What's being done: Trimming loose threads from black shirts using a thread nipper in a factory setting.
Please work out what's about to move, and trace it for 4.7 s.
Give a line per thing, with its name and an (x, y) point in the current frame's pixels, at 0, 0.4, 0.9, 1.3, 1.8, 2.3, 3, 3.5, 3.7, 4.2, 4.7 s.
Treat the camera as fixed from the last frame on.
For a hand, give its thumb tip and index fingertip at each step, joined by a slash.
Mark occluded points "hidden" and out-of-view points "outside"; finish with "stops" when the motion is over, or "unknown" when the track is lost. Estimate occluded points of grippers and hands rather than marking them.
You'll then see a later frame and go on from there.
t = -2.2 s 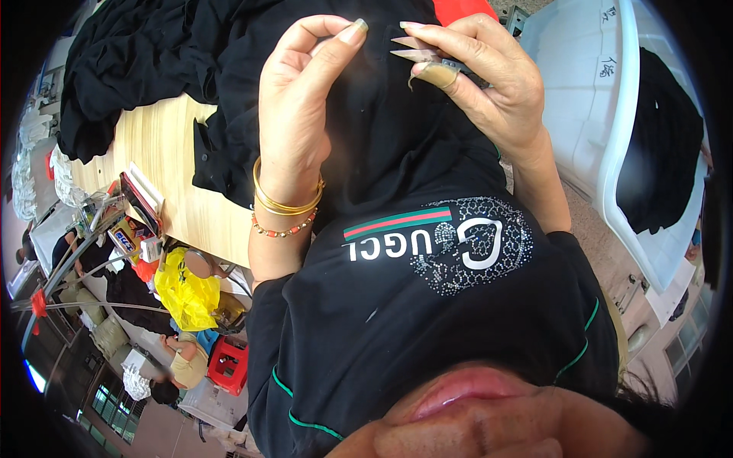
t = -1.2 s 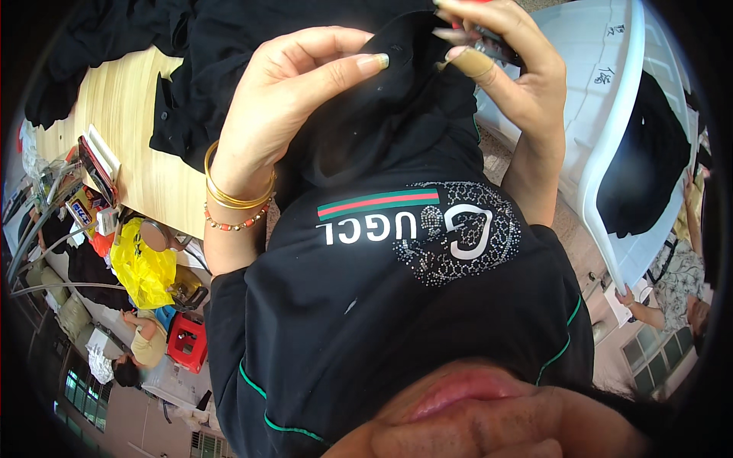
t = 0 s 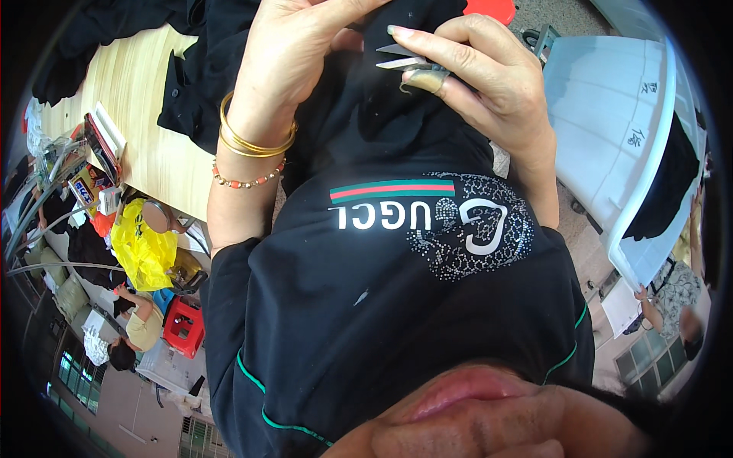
metal thread nipper: (415, 61) (409, 56) (565, 57) (587, 33) (543, 26) (502, 18) (484, 23) (499, 18) (480, 14) (463, 34) (483, 19)
black buttoned shirt: (349, 97) (348, 94) (338, 34) (327, 50) (370, 61) (390, 33) (390, 37) (334, 63) (326, 66) (378, 48) (405, 30)
right hand: (421, 77)/(394, 32) (415, 70)/(388, 29) (533, 56)/(550, 14) (573, 31)/(583, 10) (524, 22)/outside (476, 18)/outside (465, 26)/outside (480, 22)/outside (468, 20)/outside (431, 36)/(434, 9) (454, 20)/outside

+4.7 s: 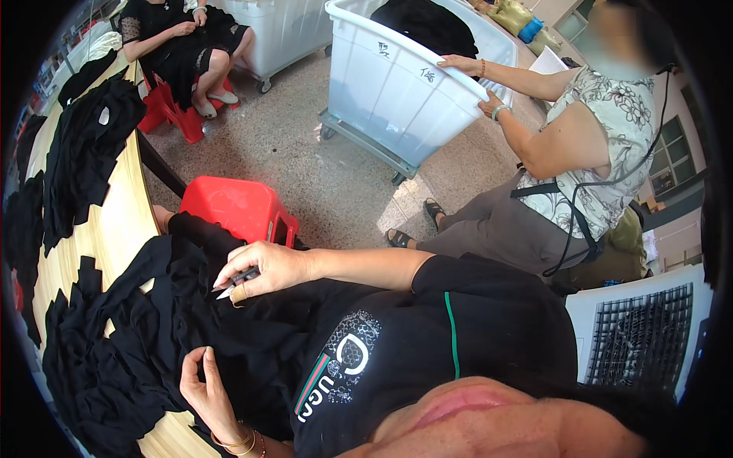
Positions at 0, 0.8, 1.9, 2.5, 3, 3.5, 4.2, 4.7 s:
metal thread nipper: (238, 281) (233, 301) (233, 269) (226, 301) (222, 310) (225, 295) (222, 307) (223, 318)
black buttoned shirt: (235, 332) (238, 359) (230, 347) (241, 361) (245, 362) (252, 363) (248, 365) (258, 365)
left hand: (207, 352)/(209, 356) (206, 326)/(197, 317) (214, 345)/(212, 341) (205, 343)/(202, 330) (205, 338)/(191, 329) (207, 340)/(194, 325) (206, 351)/(205, 335) (217, 348)/(213, 331)
right hand: (235, 304)/(219, 290) (239, 312)/(213, 304) (232, 288)/(230, 280) (232, 314)/(208, 306) (228, 318)/(204, 315) (228, 316)/(212, 308) (229, 320)/(203, 310) (232, 326)/(208, 325)

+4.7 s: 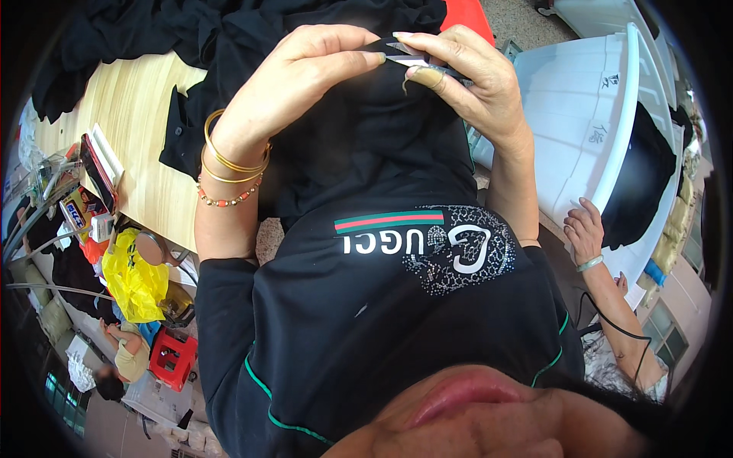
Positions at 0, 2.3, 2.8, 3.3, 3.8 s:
metal thread nipper: (424, 60) (491, 47) (419, 54) (426, 137) (410, 109)
black buttoned shirt: (355, 126) (311, 103) (303, 80) (321, 87) (282, 109)
right hand: (412, 74)/(404, 40) (490, 56)/(488, 34) (398, 65)/(393, 57) (415, 169)/(408, 157) (390, 127)/(371, 107)

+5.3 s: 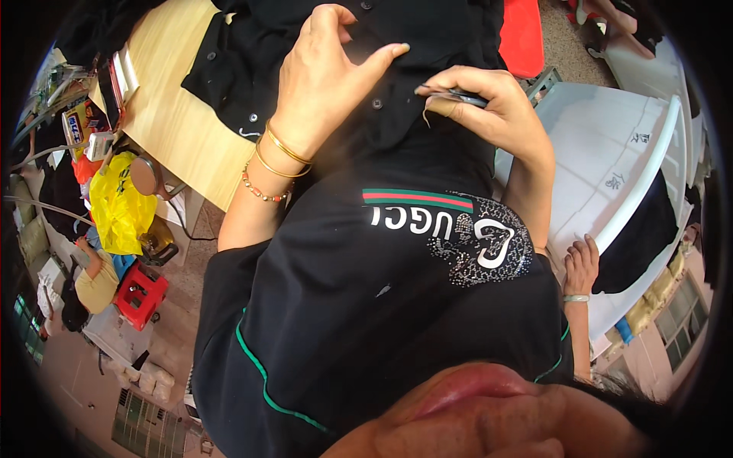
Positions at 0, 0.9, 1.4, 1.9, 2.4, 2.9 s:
metal thread nipper: (456, 96) (419, 48) (394, 22) (519, 11) (440, 41) (459, 29)
black buttoned shirt: (384, 92) (355, 78) (357, 86) (386, 94) (387, 100) (386, 101)
left hand: (386, 43)/(353, 22) (321, 26)/(339, 5) (339, 31)/(357, 14) (364, 47)/(374, 25) (382, 45)/(398, 27) (387, 49)/(402, 35)

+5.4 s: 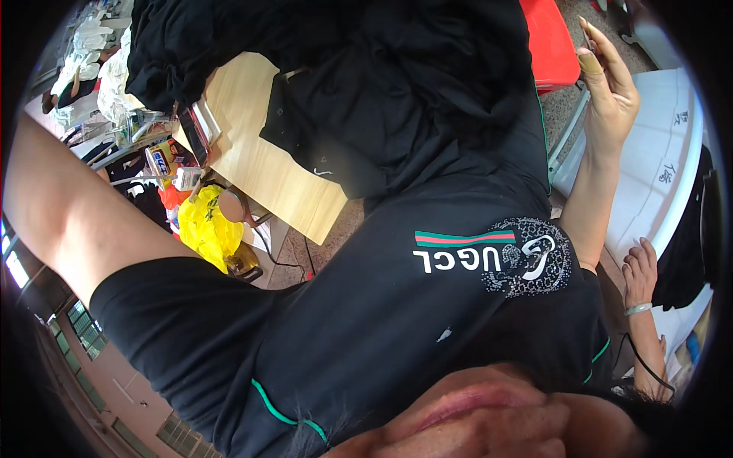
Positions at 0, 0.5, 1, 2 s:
metal thread nipper: (591, 46) (536, 43) (531, 52) (511, 55)
black buttoned shirt: (395, 109) (395, 109) (395, 109) (420, 111)
right hand: (586, 54)/(590, 29) (579, 84)/(585, 52) (524, 63)/(525, 41) (510, 66)/(508, 45)

